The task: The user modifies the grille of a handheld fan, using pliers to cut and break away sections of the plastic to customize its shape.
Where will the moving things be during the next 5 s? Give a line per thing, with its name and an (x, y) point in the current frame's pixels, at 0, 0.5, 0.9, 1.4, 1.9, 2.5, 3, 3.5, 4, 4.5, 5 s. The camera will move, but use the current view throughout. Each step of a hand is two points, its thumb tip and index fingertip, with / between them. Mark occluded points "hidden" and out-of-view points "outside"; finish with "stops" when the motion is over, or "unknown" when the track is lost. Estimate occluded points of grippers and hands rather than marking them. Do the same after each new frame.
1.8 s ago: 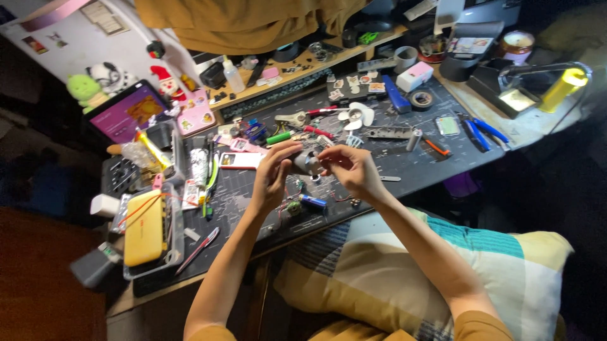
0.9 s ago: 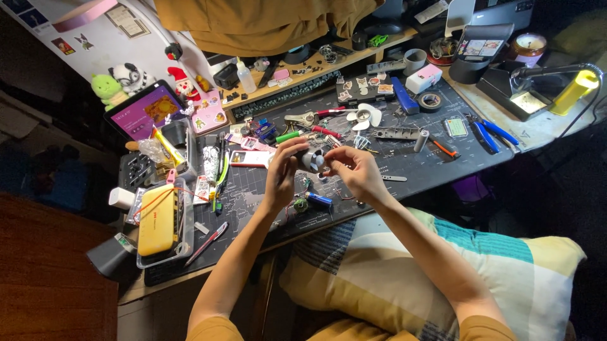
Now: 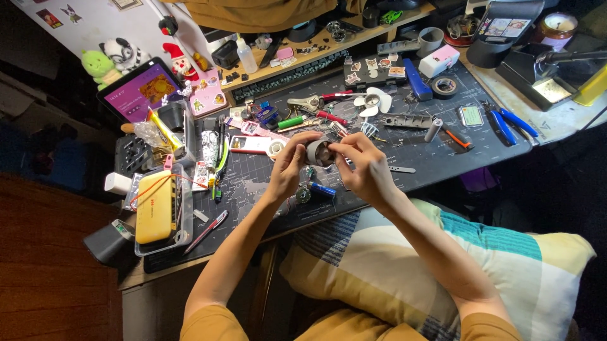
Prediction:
grey plastic cylinder housing: (320, 153) (324, 156) (323, 158) (323, 156) (317, 160) (327, 153) (324, 161) (338, 176) (329, 169) (328, 168) (324, 164)
left hand: (302, 145)/(321, 137) (308, 148)/(325, 138) (311, 152)/(326, 141) (327, 168)/(309, 130) (313, 154)/(318, 145) (325, 167)/(315, 152) (333, 175)/(307, 144) (333, 193)/(330, 165) (332, 186)/(320, 155) (321, 181)/(323, 160) (322, 178)/(316, 150)
right hand: (339, 151)/(332, 148) (333, 155)/(331, 152) (333, 160)/(327, 154) (327, 158)/(325, 150) (329, 164)/(323, 161) (331, 159)/(330, 148) (325, 165)/(323, 158) (337, 180)/(333, 180) (328, 173)/(328, 177) (329, 172)/(330, 172) (329, 167)/(327, 166)

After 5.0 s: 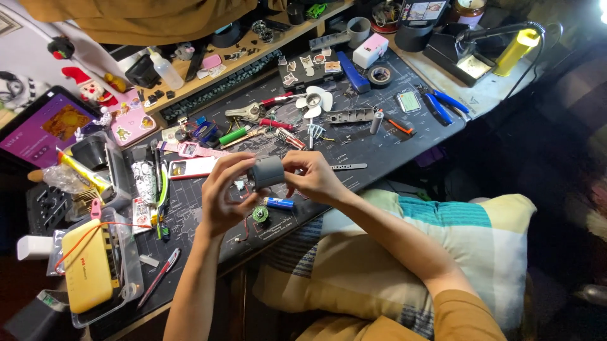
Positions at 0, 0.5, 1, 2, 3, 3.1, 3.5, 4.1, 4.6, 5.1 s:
grey plastic cylinder housing: (267, 172) (270, 176) (267, 177) (256, 186) (192, 221) (185, 225) (164, 231) stops
small white plastic piece: hidden hidden hidden hidden (266, 181) (270, 170) (266, 167) (249, 163) stops
pink wristwatch: (189, 150) (189, 150) (189, 150) (189, 150) (189, 150) (189, 150) (189, 150) (203, 157) (181, 146) (141, 123)
blue cylindrical battery: (279, 203) (279, 203) (279, 203) (279, 203) (279, 203) (279, 203) (279, 203) (279, 203) (279, 203) (261, 202)
left hand: (268, 187)/(255, 161) (265, 189)/(270, 180) (262, 187)/(271, 177) (268, 195)/(265, 172) (220, 228)/(204, 195) (214, 231)/(197, 201) (195, 206)/(179, 187) (196, 148)/(172, 147) (183, 149)/(159, 136) (149, 126)/(118, 108)
right hand: (274, 174)/(272, 173) (276, 171)/(274, 173) (285, 173)/(282, 170) (274, 178)/(272, 169) (273, 189)/(271, 174) (279, 175)/(276, 164) (285, 166)/(273, 163) (289, 158)/(265, 158) (282, 240)/(260, 189) (256, 211)/(239, 183)

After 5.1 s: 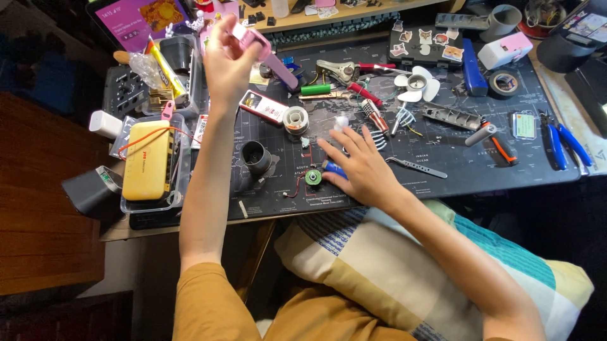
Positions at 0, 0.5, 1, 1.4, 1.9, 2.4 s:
pink wristwatch: (250, 42) (226, 53) (190, 111) (288, 154) (346, 149) (346, 149)
blue cylindrical battery: (334, 170) (331, 125) (331, 106) (340, 101) (338, 95) (338, 95)
green cylindrical battery: (316, 89) (316, 89) (318, 89) (317, 76) stops
left hand: (258, 47)/(236, 17) (227, 59)/(201, 18) (180, 123)/(162, 65) (289, 158)/(285, 115) (328, 138)/(336, 124) (306, 134)/(308, 131)
right hand: (323, 176)/(319, 142) (327, 128)/(321, 112) (331, 106)/(331, 97) (337, 104)/(334, 92) (392, 95)/(394, 92) (400, 117)/(403, 116)

